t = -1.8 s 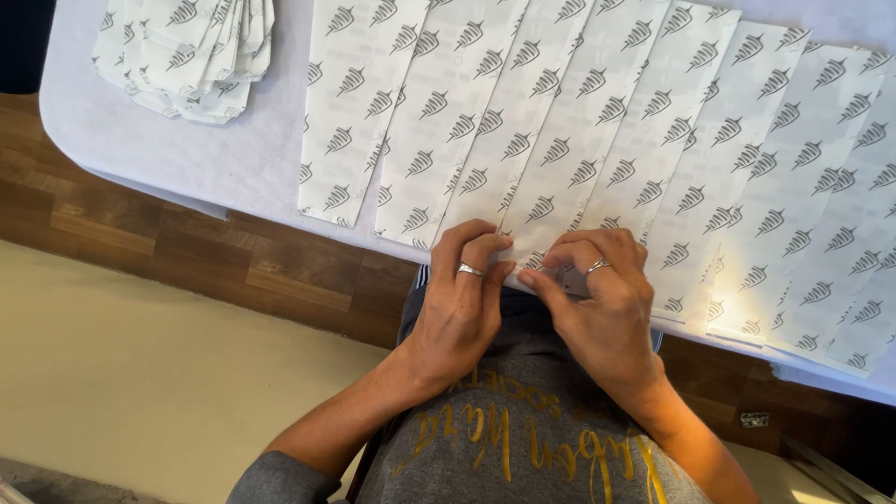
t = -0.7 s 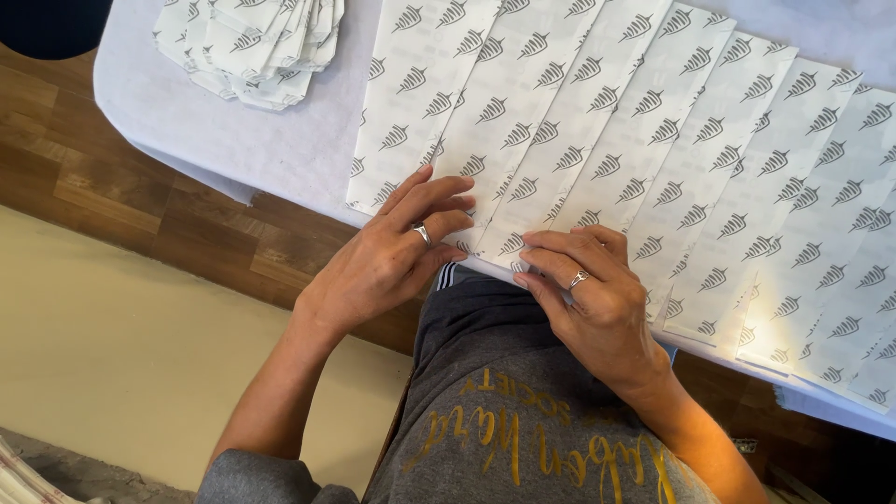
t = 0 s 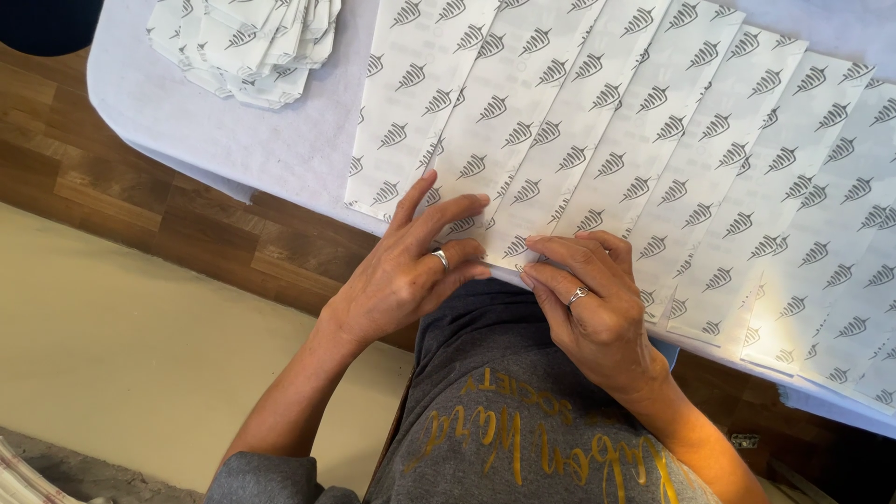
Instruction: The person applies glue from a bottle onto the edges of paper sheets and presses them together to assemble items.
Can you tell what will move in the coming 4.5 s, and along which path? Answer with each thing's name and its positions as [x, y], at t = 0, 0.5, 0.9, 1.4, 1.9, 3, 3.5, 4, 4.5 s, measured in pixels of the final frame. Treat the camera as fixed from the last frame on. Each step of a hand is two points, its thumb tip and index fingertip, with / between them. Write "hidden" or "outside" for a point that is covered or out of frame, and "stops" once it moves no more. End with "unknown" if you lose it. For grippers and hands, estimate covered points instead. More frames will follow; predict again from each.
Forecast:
white printed paper bag: [494, 106] [494, 106] [494, 106] [494, 106] [518, 99] [525, 94] [521, 93] [503, 94] [497, 92]
white printed paper bag: [560, 126] [562, 129] [562, 127] [561, 126] [582, 135] [569, 113] stops
left hand: [488, 263]/[477, 250] [489, 257]/[479, 250] [497, 249]/[477, 248] [491, 244]/[483, 232] [503, 243]/[493, 219] [416, 220]/[428, 196] [418, 219]/[419, 202] [416, 224]/[416, 223] [424, 216]/[412, 214]
right hand: [526, 270]/[526, 273] [525, 267]/[528, 270] [528, 255]/[534, 267] [516, 248]/[533, 252] [525, 257]/[534, 256] [452, 238]/[465, 221] [442, 230]/[448, 232] [458, 234]/[462, 235] [459, 222]/[472, 235]

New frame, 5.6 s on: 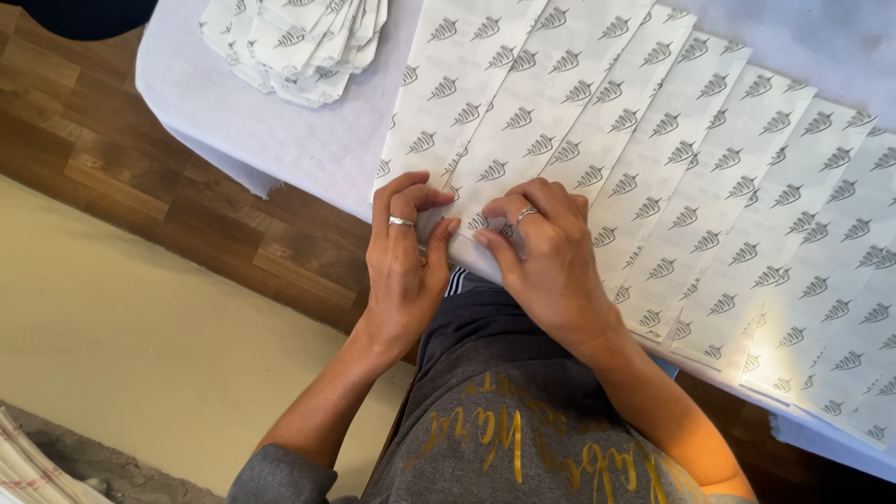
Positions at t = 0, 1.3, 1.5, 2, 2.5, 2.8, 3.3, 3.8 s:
left hand: [455, 214]/[443, 197] [384, 208]/[377, 191] [383, 207]/[378, 188] [378, 202]/[371, 201] [377, 191]/[381, 189] [384, 194]/[369, 192] [376, 189]/[363, 180] [392, 192]/[355, 145]
right hand: [473, 230]/[487, 217] [402, 224]/[411, 208] [405, 220]/[411, 206] [403, 213]/[412, 218] [411, 203]/[422, 218] [412, 204]/[423, 217] [405, 204]/[409, 204] [417, 212]/[421, 206]

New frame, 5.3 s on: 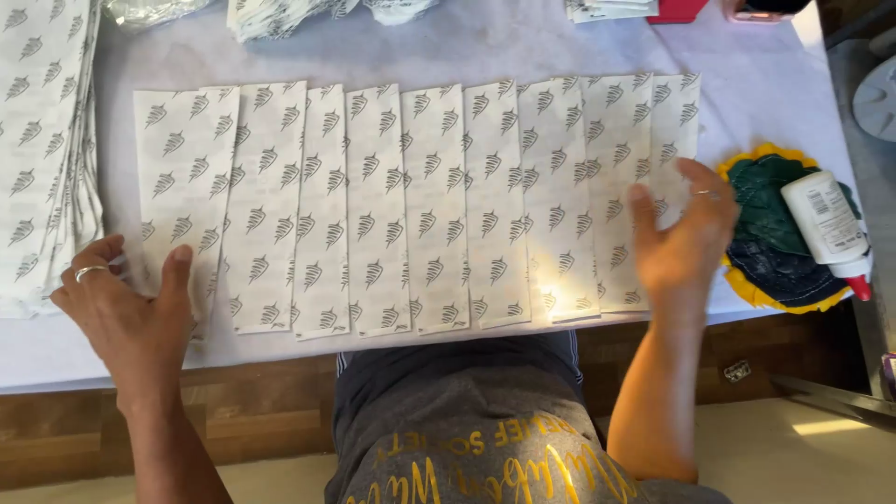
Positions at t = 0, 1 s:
white printed paper bag: [175, 210] [318, 239]
white printed paper bag: [496, 204] [389, 163]
white printed paper bag: [557, 200] [423, 228]
left hand: [183, 252]/[126, 257] [418, 221]/[374, 180]
right hand: [630, 193]/[668, 166] [601, 193]/[615, 153]

